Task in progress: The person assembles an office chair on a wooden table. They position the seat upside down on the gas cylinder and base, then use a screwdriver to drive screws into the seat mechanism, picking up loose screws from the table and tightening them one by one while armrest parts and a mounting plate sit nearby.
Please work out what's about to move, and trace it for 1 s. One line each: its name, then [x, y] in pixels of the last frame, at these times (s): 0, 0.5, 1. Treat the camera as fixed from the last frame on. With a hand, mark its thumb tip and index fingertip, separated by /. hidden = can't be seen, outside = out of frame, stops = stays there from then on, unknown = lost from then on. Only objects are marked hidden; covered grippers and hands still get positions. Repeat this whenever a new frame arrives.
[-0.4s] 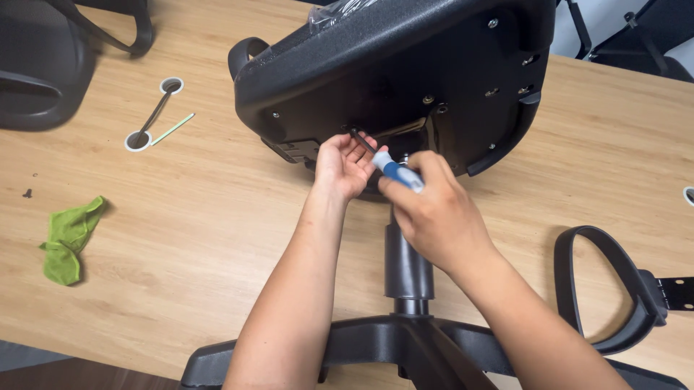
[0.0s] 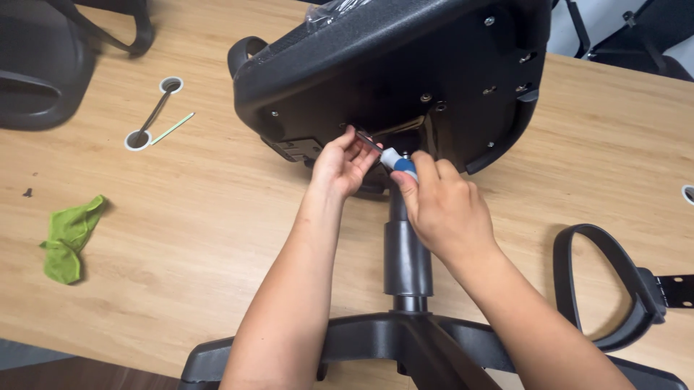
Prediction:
blue and white screwdriver: [394, 161] [381, 183] [436, 163]
left hand: [349, 126]/[356, 132] [351, 129]/[359, 136] [348, 142]/[359, 142]
right hand: [393, 187]/[413, 153] [394, 222]/[377, 208] [436, 173]/[448, 147]

